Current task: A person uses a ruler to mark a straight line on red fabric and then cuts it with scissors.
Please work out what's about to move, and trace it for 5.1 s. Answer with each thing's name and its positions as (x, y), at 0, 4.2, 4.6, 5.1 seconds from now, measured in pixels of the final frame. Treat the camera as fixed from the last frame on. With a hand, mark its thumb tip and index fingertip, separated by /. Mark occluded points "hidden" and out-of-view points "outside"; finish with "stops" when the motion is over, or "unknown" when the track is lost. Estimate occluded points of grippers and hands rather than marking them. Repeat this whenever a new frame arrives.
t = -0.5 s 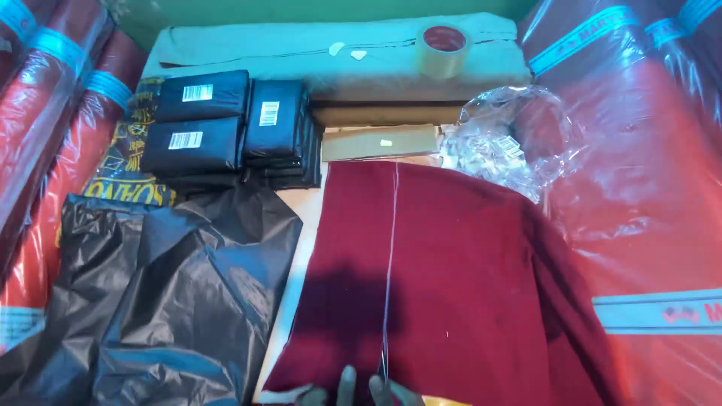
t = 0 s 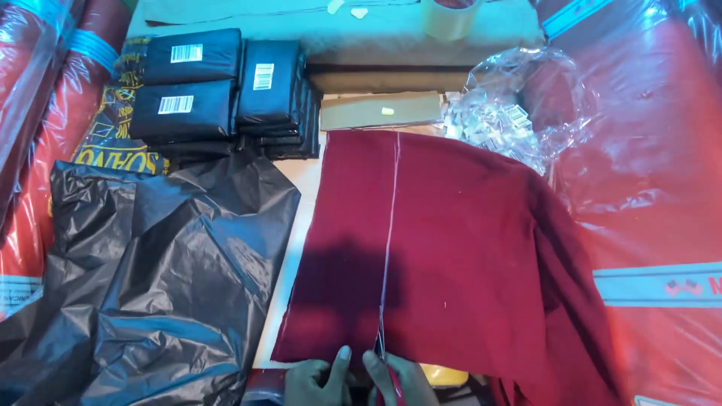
red-handled scissors: (385, 361) (382, 351) (382, 348) (382, 340)
left hand: (347, 349)/(349, 377) (373, 327)/(367, 322) (376, 319)/(373, 313) (376, 319)/(373, 314)
right hand: (363, 353)/(366, 388) (365, 370)/(365, 371) (362, 374)/(373, 368) (367, 349)/(366, 353)

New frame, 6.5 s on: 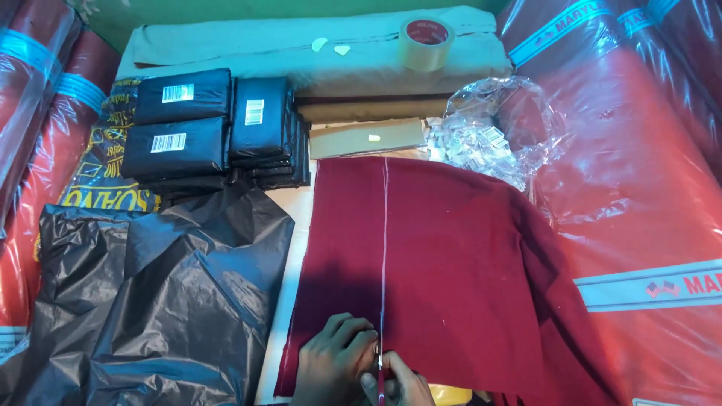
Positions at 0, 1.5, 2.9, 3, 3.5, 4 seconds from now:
right hand: (362, 378)/(371, 376) (366, 374)/(372, 372) (364, 359)/(371, 366) (364, 362)/(373, 366) (362, 360)/(378, 370) (363, 347)/(366, 349)

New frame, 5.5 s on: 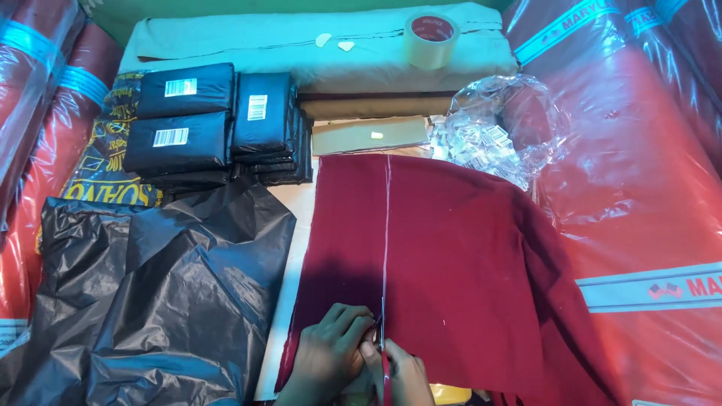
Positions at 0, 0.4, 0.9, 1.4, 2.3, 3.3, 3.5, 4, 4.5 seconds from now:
red-handled scissors: (385, 355) (386, 354) (388, 357) (383, 355) (382, 349) (387, 341) (387, 342) (390, 345) (391, 339)
left hand: (372, 325)/(371, 323) (374, 337)/(372, 314) (379, 327)/(372, 313) (370, 324)/(365, 315) (377, 327)/(367, 319) (368, 325)/(368, 310) (370, 326)/(368, 311) (374, 327)/(371, 307) (374, 319)/(378, 303)
right hand: (366, 345)/(371, 356) (362, 353)/(369, 358) (364, 378)/(365, 370) (366, 356)/(368, 363) (362, 343)/(362, 348) (366, 326)/(371, 346) (367, 332)/(368, 348) (371, 333)/(380, 358) (370, 324)/(374, 347)

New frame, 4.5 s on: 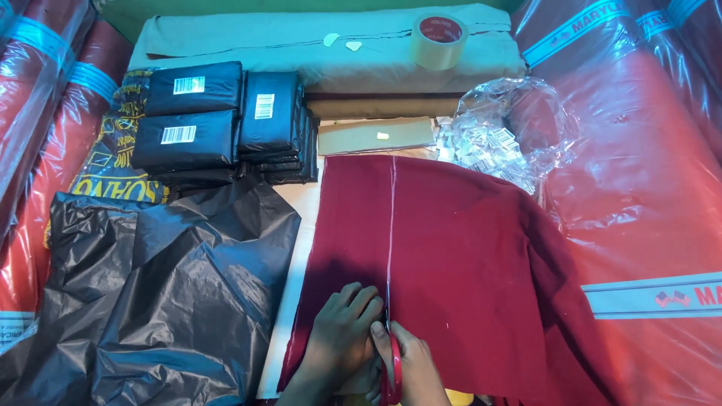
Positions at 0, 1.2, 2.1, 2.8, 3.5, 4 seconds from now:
left hand: (377, 320)/(381, 304) (378, 315)/(379, 292) (380, 310)/(382, 299) (378, 302)/(378, 294) (381, 304)/(380, 286) (382, 302)/(380, 288)
right hand: (373, 325)/(376, 348) (376, 316)/(371, 337) (379, 313)/(374, 339) (378, 314)/(375, 338) (374, 313)/(373, 341) (376, 305)/(374, 339)

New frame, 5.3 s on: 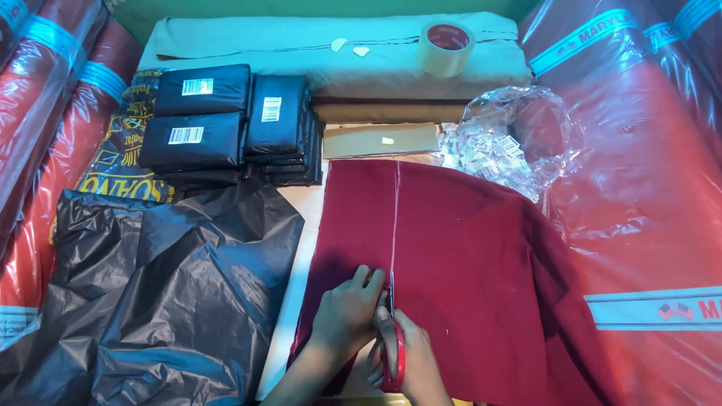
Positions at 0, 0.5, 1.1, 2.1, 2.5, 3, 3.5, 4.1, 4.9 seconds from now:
red-handled scissors: (396, 326) (396, 326) (398, 323) (398, 316) (396, 311) (401, 317) (399, 319) (396, 319) (394, 309)
left hand: (386, 301)/(380, 284) (388, 288)/(379, 286) (381, 291)/(381, 283) (383, 286)/(379, 283) (383, 291)/(379, 286) (382, 286)/(376, 283) (374, 280)/(370, 280) (382, 281)/(380, 273) (380, 282)/(379, 279)
right hand: (377, 307)/(375, 337) (377, 308)/(375, 338) (380, 302)/(375, 334) (391, 293)/(380, 330) (384, 288)/(372, 321) (389, 295)/(382, 327) (388, 301)/(386, 326) (387, 294)/(368, 327) (384, 283)/(370, 319)

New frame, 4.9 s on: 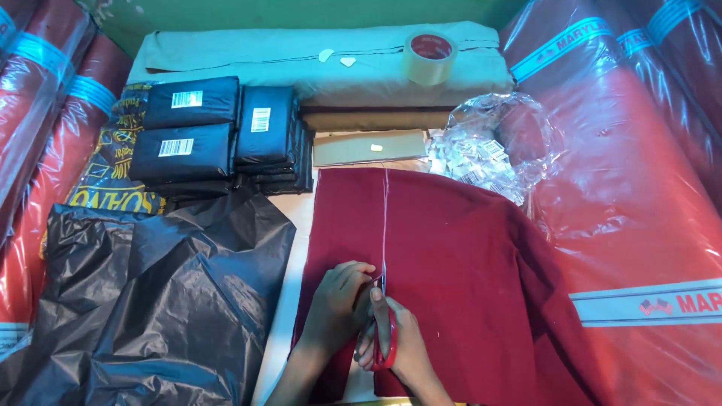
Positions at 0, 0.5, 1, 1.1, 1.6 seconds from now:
right hand: (375, 287)/(362, 323) (379, 279)/(360, 314) (391, 272)/(368, 310) (390, 271)/(368, 310) (390, 282)/(371, 325)

